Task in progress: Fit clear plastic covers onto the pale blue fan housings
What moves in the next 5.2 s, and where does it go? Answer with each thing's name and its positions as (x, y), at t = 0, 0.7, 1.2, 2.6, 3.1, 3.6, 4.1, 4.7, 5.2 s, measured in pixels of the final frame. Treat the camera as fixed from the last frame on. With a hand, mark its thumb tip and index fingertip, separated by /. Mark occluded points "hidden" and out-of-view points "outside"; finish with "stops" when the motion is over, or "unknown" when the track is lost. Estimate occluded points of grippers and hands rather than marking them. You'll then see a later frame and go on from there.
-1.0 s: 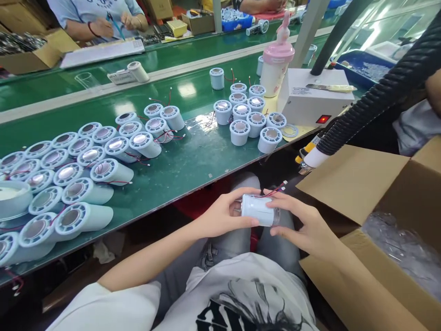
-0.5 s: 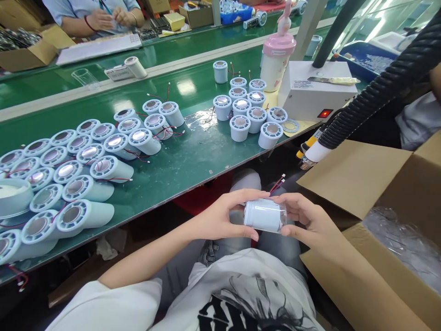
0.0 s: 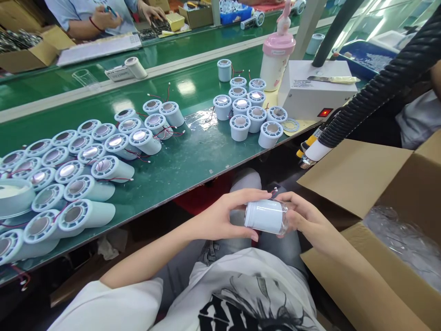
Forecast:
pale blue fan housing: (264, 216) (267, 220) (268, 218) hidden (206, 62) stops
clear plastic cover: (273, 218) (276, 221) (277, 221) hidden (206, 65) stops
pale blue fan housing: (240, 128) (240, 128) (240, 128) (240, 128) (233, 127) (232, 170) (253, 207) (260, 207) (263, 212)
clear plastic cover: hidden hidden hidden hidden hidden (314, 214) (278, 198) (271, 211) (275, 215)
left hand: (257, 246)/(275, 196) (259, 252)/(277, 202) (266, 245)/(272, 199) unknown
right hand: (284, 210)/(275, 205) (282, 196)/(269, 225) (289, 236)/(274, 202) unknown

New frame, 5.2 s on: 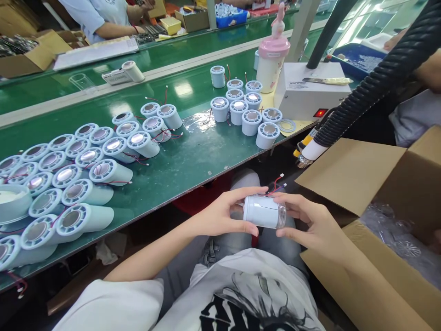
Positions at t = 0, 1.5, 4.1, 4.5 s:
pale blue fan housing: (261, 211) (265, 219) (209, 52) (209, 52)
clear plastic cover: (274, 214) (275, 222) (210, 56) (210, 56)
pale blue fan housing: (220, 109) (220, 109) (200, 129) (210, 150)
left hand: (261, 238)/(268, 189) (261, 244)/(273, 203) (208, 136)/(207, 128) (212, 134)/(214, 143)
right hand: (276, 231)/(272, 202) (283, 196)/(263, 227) unknown

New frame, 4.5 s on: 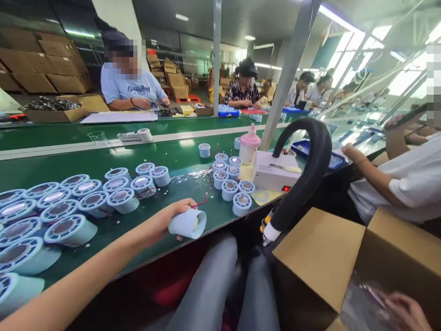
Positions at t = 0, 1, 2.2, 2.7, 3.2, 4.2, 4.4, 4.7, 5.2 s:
pale blue fan housing: (187, 223) (196, 298) (216, 302) (214, 307) (262, 254) outside outside outside outside
clear plastic cover: hidden outside (227, 307) (227, 312) (269, 261) outside outside outside outside
left hand: (193, 208)/(195, 213) (218, 265)/(222, 282) outside/(240, 279) outside/(236, 273) (266, 256)/(267, 237) outside/(254, 295) outside/(254, 296) outside/(251, 301) outside/(248, 310)

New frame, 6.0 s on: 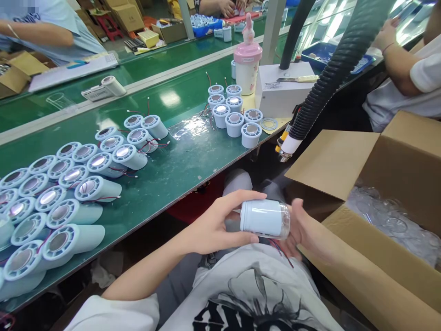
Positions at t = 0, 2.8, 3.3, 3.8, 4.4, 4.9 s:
pale blue fan housing: (262, 217) (194, 77) stops
clear plastic cover: (272, 220) (195, 80) stops
pale blue fan housing: (233, 104) (198, 146) (232, 205) (244, 198) (249, 198) (251, 203)
clear plastic cover: hidden (273, 200) (258, 188) (257, 200) (260, 200) (261, 203)
left hand: (259, 246)/(267, 199) (196, 131)/(211, 151) (240, 190)/(244, 197) (252, 218)/(253, 187) (250, 213)/(253, 181) (248, 229)/(257, 183)
right hand: (288, 205)/(264, 221) (277, 213)/(264, 194) (262, 196)/(245, 182) (262, 190)/(270, 203) (262, 213)/(256, 195) (264, 212)/(260, 191)

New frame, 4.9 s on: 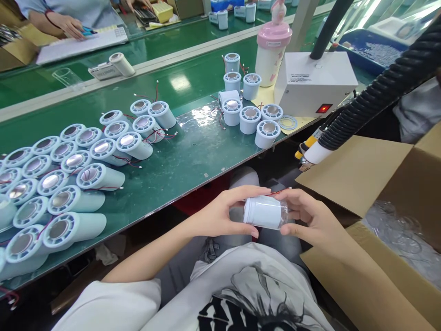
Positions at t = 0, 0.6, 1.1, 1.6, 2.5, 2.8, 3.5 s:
pale blue fan housing: (263, 212) (261, 215) (260, 215) (271, 211) (264, 213) (261, 216) (271, 224)
clear plastic cover: (274, 214) (271, 217) (271, 218) (286, 216) (295, 220) (295, 222) (280, 226)
left hand: (257, 241)/(272, 192) (256, 245)/(271, 195) (255, 246)/(270, 195) (257, 240)/(275, 195) (260, 235)/(266, 242) (262, 243)/(280, 219) (266, 253)/(279, 204)
right hand: (277, 225)/(274, 201) (279, 206)/(272, 204) (280, 195)/(272, 212) (292, 203)/(283, 203) (300, 198)/(287, 210) (302, 200)/(289, 213) (280, 199)/(274, 242)

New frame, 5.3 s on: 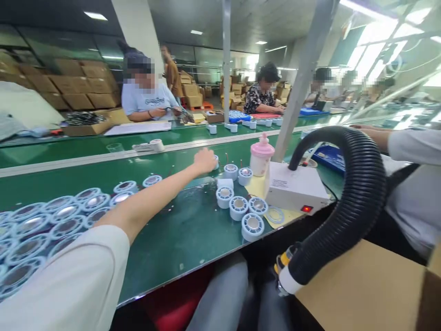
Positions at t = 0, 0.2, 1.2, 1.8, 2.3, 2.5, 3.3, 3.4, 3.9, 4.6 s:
pale blue fan housing: (213, 162) (216, 175) stops
clear plastic cover: (214, 165) (216, 178) stops
pale blue fan housing: (225, 184) (225, 184) (198, 316) outside outside outside outside outside outside outside
left hand: (223, 164)/(220, 160) (228, 173)/(225, 170) (212, 258)/(216, 296) (243, 311)/outside outside outside outside outside outside outside

